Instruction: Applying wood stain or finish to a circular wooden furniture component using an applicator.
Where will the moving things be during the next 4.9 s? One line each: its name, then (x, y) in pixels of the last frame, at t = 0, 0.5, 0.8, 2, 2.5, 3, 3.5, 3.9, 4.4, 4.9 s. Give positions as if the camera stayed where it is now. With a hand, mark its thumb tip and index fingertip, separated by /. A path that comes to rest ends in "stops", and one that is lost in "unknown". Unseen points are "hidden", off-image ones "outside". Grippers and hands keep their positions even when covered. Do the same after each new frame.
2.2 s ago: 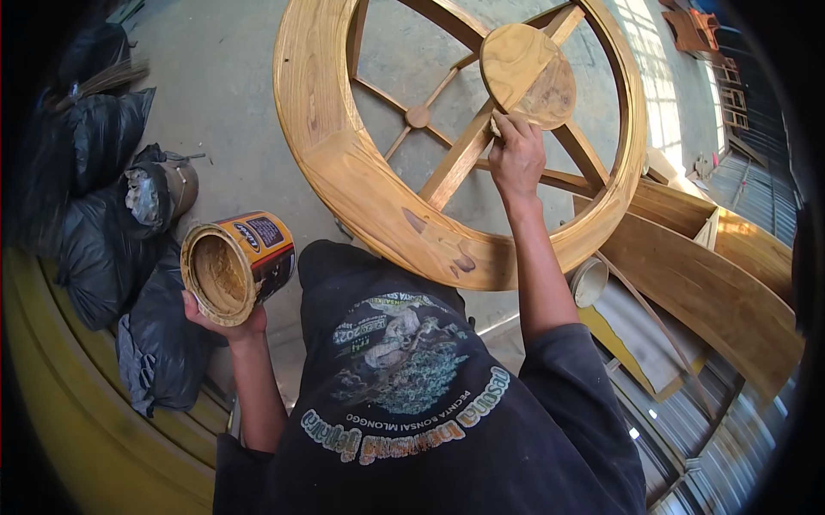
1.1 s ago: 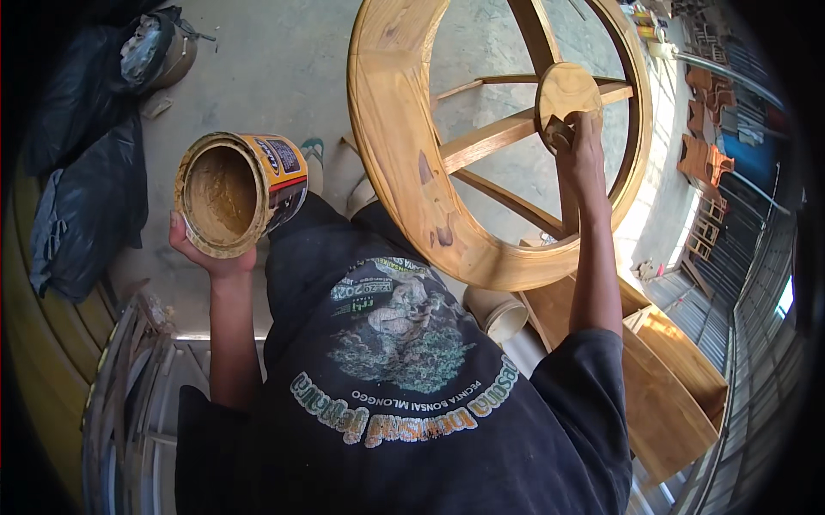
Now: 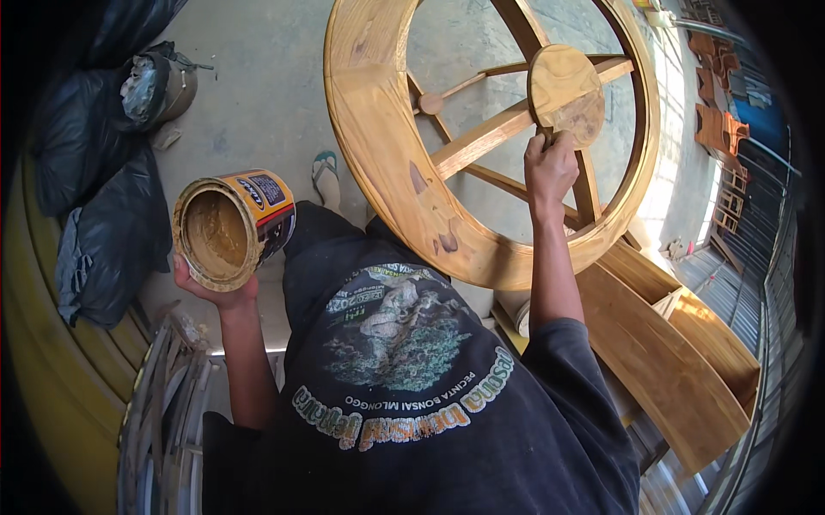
open tin of wood filler: (233, 228) (225, 237) (206, 244) (223, 257) (238, 273) (252, 281) (250, 253) (234, 239) (268, 204) (310, 201)
small flat scraper applicator: (547, 136) (518, 195) (494, 190) (460, 175) (452, 182) (463, 192) (477, 176) (450, 189) (490, 175) (316, 217)
left hand: (170, 256)/(186, 207) (165, 261)/(184, 211) (155, 269)/(166, 220) (168, 288)/(183, 231) (185, 307)/(196, 249) (202, 322)/(206, 263) (186, 286)/(203, 226) (170, 270)/(190, 214) (199, 233)/(218, 176) (297, 254)/(243, 150)
right hand: (543, 132)/(553, 139) (533, 183)/(523, 183) (494, 201)/(507, 179) (467, 199)/(463, 168) (473, 205)/(454, 184) (476, 217)/(458, 197) (493, 190)/(480, 166) (471, 202)/(458, 174) (497, 184)/(488, 171) (358, 244)/(350, 225)

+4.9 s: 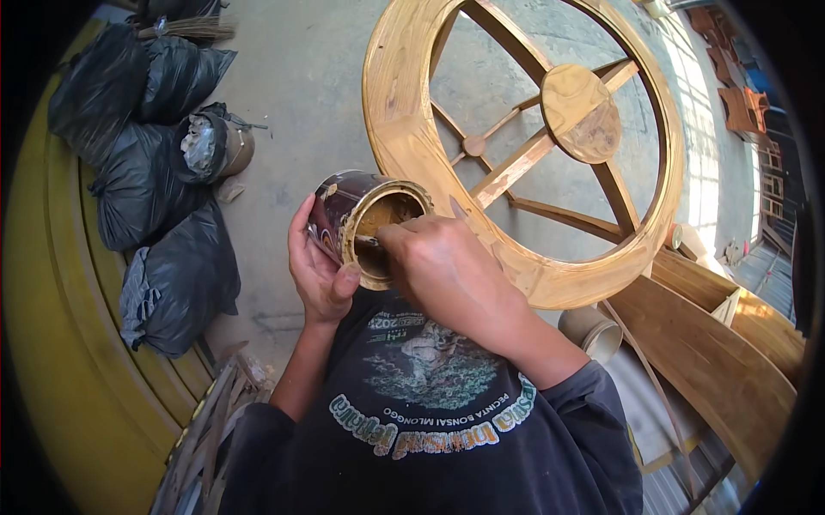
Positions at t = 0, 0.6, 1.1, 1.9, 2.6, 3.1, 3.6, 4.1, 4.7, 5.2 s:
open tin of wood filler: (365, 229) (356, 192) (338, 211) (311, 215) (359, 207) (373, 208) (381, 211) (387, 214) (374, 179) (385, 179)
small flat scraper applicator: (370, 241) (469, 237) (526, 174) (498, 200) (368, 215) (386, 206) (376, 234) (379, 220) (397, 210) (421, 197)
left hand: (355, 267)/(308, 193) (293, 200)/(325, 169) (275, 223)/(302, 186) (254, 229)/(279, 194) (347, 249)/(305, 172) (345, 235)/(321, 165) unknown
right hand: (406, 261)/(398, 245) (479, 247)/(472, 221) (539, 194)/(532, 173) (509, 210)/(500, 196) (386, 238)/(387, 225) (401, 231)/(408, 228) (386, 260)/(390, 256) (392, 247)/(389, 238) (401, 224)/(402, 203) (434, 210)/(430, 200)

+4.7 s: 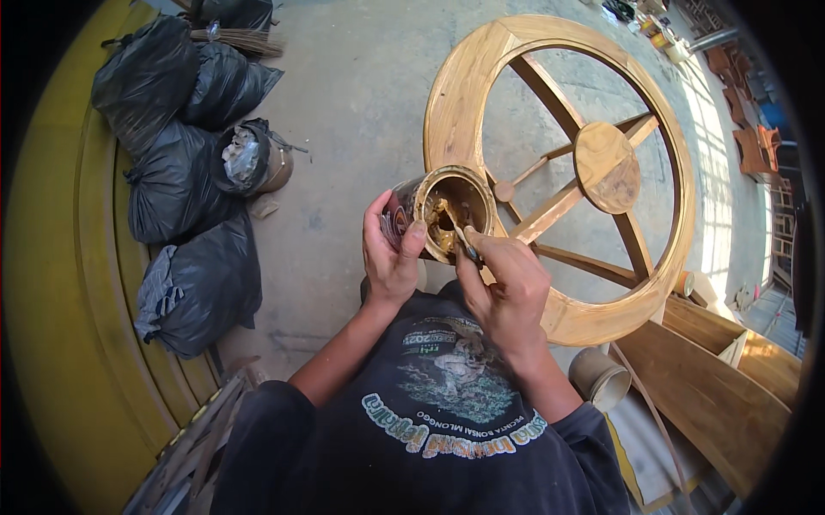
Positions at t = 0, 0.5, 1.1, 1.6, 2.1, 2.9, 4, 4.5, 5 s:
open tin of wood filler: (438, 214) (448, 215) (412, 140) (471, 60) (463, 66) (468, 63) (466, 60) (474, 61) (476, 61)
small flat scraper applicator: (464, 242) (484, 233) (564, 240) (630, 187) (622, 171) (614, 171) (631, 165) (630, 155) (581, 200)
left hand: (414, 225)/(393, 191) (443, 239)/(396, 188) (345, 139)/(377, 103) (430, 38)/(449, 31) (427, 40)/(447, 35) (434, 38)/(452, 31) (432, 37)/(451, 31) (442, 39)/(459, 31) (443, 37)/(462, 31)
right hand: (465, 254)/(470, 236) (494, 245)/(490, 236) (572, 252)/(567, 233) (634, 200)/(638, 187) (624, 191)/(623, 171) (617, 177)/(617, 172) (635, 181)/(634, 163) (634, 159)/(632, 155) (588, 214)/(589, 195)

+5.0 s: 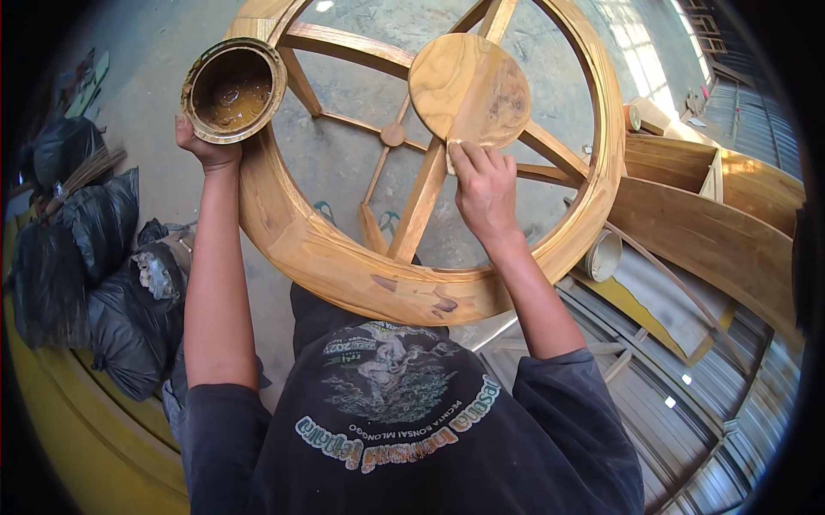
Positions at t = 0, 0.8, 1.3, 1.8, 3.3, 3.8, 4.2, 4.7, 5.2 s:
small flat scraper applicator: (454, 157) (506, 105) (502, 95) (529, 125) (520, 119) (477, 147) (519, 112) (504, 121) (520, 165)
right hand: (471, 167)/(460, 146) (517, 125)/(509, 103) (511, 105)/(505, 96) (539, 137)/(537, 121) (527, 130)/(515, 119) (490, 157)/(481, 141) (533, 130)/(521, 111) (512, 131)/(506, 118) (524, 174)/(522, 155)

